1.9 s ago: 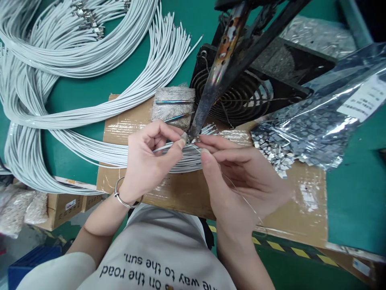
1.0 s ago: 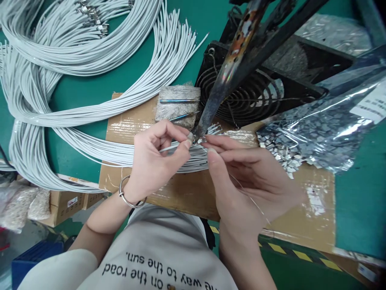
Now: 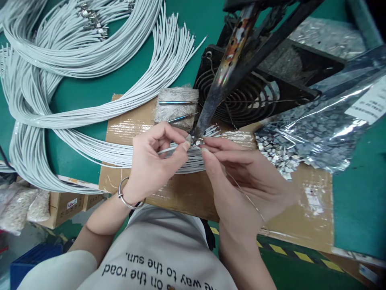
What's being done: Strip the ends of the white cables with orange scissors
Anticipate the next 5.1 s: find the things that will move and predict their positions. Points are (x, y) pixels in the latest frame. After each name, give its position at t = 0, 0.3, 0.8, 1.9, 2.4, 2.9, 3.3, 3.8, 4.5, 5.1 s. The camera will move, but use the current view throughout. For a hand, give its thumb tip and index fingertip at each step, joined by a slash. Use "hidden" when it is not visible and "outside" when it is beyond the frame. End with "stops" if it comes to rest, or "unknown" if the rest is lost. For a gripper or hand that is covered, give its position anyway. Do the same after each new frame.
thin solder wire: (238, 186) (238, 187) (237, 187) (236, 187) (260, 188) (240, 192) stops
right hand: (204, 153)/(207, 156) (205, 152)/(207, 156) (203, 153)/(206, 156) (205, 151)/(207, 158) (249, 156)/(239, 151) (211, 159)/(218, 169) (208, 157)/(216, 167) stops

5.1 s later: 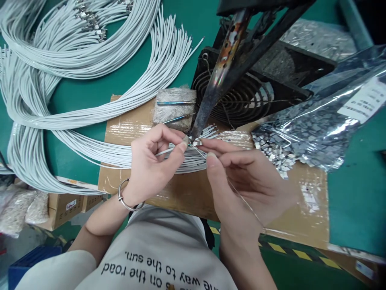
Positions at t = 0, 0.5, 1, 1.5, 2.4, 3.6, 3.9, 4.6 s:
white cable with metal connector: (166, 151) (166, 151) (166, 151) (166, 151) (166, 151) (165, 152) (166, 159) hidden
thin solder wire: (235, 190) (235, 190) (234, 189) (235, 190) (234, 189) (232, 186) (274, 197) hidden
left hand: (188, 146)/(183, 151) (187, 145)/(182, 150) (189, 145)/(182, 150) (189, 144)/(182, 150) (190, 144)/(183, 149) (190, 145)/(181, 150) (176, 156)/(177, 155) (157, 184)/(158, 179)
right hand: (207, 156)/(212, 166) (208, 156)/(211, 167) (207, 156)/(212, 167) (207, 156)/(211, 167) (207, 156)/(212, 167) (205, 158)/(211, 168) (254, 165)/(251, 178) unknown

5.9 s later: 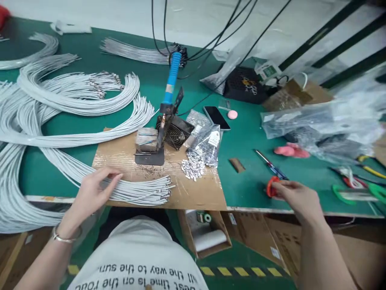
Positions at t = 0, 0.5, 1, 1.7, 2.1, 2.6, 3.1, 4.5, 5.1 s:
orange scissors: (273, 185) (277, 168) (243, 176) (187, 189) (174, 182) (180, 197) (118, 169) (145, 155) (144, 154)
purple-handled screwdriver: (271, 167) (276, 158) (232, 163) (147, 172) (178, 188) (192, 194) (202, 171) (189, 157) (185, 152)
left hand: (121, 176)/(120, 176) (124, 173)/(123, 174) (171, 194)/(173, 181) (139, 179)/(142, 175) (171, 195)/(167, 192) (179, 208)/(174, 189) (135, 174)/(135, 168) (149, 159)/(147, 162) (151, 159)/(147, 161)
right hand: (267, 170)/(277, 181) (267, 159)/(278, 166) unknown

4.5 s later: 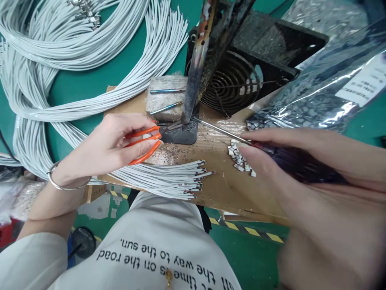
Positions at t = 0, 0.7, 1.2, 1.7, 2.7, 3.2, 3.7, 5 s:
orange scissors: (154, 135) (151, 136) (150, 136) (149, 137) (156, 139) (127, 145) (116, 144) (116, 144)
purple-handled screwdriver: (256, 145) (244, 128) (252, 124) (253, 125) (287, 123) (320, 151) (313, 172) (206, 147)
shiny bluish soldering iron tip: (166, 108) (166, 108) (166, 108) (166, 108) (166, 108) (166, 108) (167, 109) (186, 138)
left hand: (159, 146)/(157, 150) (162, 146)/(158, 146) (157, 142)/(149, 147) (153, 143)/(142, 149) (153, 141)/(145, 142) (131, 148)/(123, 152) (153, 117)/(154, 112) (175, 160)/(175, 159)
right hand: (238, 149)/(244, 138) (233, 126)/(235, 125) (231, 115)/(240, 132) (214, 126)/(254, 122) (244, 127)/(275, 122) (290, 153)/(291, 165) (289, 172)/(280, 179) (179, 145)/(182, 148)

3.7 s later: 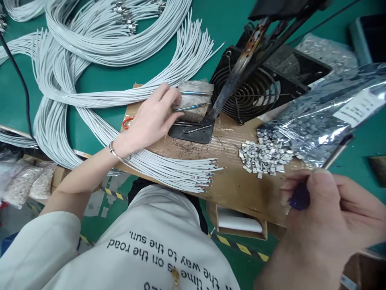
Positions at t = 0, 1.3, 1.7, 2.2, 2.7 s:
purple-handled screwdriver: (320, 171) (230, 141) (230, 139) (227, 135) (270, 144)
shiny bluish soldering iron tip: (192, 107) (207, 134) (208, 131) (205, 129) (205, 126)
left hand: (180, 111)/(180, 108) (196, 152)/(195, 152) (199, 150)/(198, 150) (200, 143)/(196, 143) (205, 135)/(200, 136)
right hand: (300, 168)/(288, 179) (203, 138)/(205, 141) (205, 134)/(206, 137) (210, 128)/(208, 130) (253, 138)/(258, 140)

